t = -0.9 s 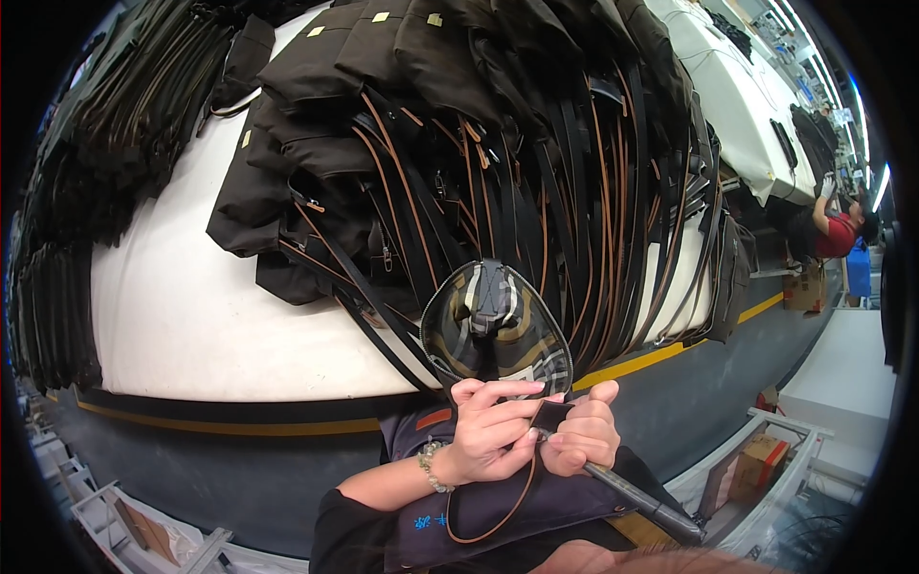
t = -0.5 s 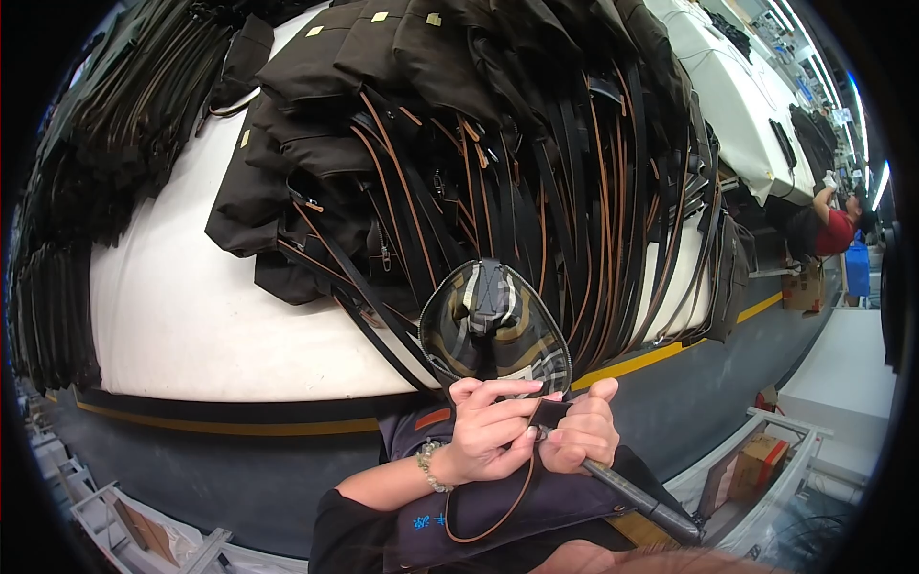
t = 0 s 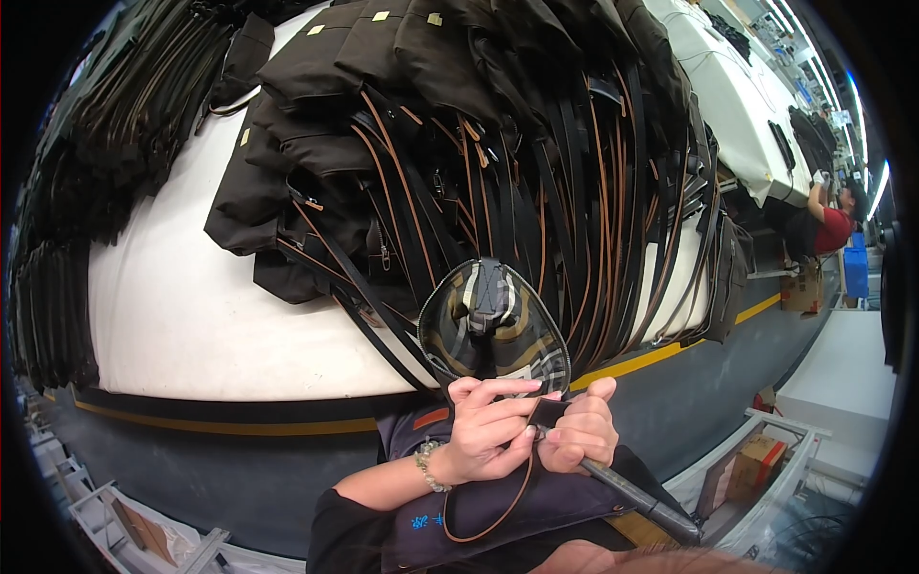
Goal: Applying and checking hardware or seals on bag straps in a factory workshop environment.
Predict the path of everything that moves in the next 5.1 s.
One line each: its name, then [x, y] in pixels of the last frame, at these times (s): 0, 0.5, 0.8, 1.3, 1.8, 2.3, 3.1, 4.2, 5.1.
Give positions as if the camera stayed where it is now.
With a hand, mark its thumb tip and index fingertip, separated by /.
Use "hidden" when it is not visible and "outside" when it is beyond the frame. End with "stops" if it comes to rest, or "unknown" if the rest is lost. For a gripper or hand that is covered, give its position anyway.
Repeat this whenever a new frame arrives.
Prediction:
right hand: [555, 438]/[557, 436] [563, 442]/[559, 439] [564, 441]/[561, 438] [568, 443]/[563, 438] [570, 446]/[565, 439] [567, 446]/[564, 439] [559, 444]/[558, 439] [554, 441]/[555, 439] [569, 452]/[565, 442]

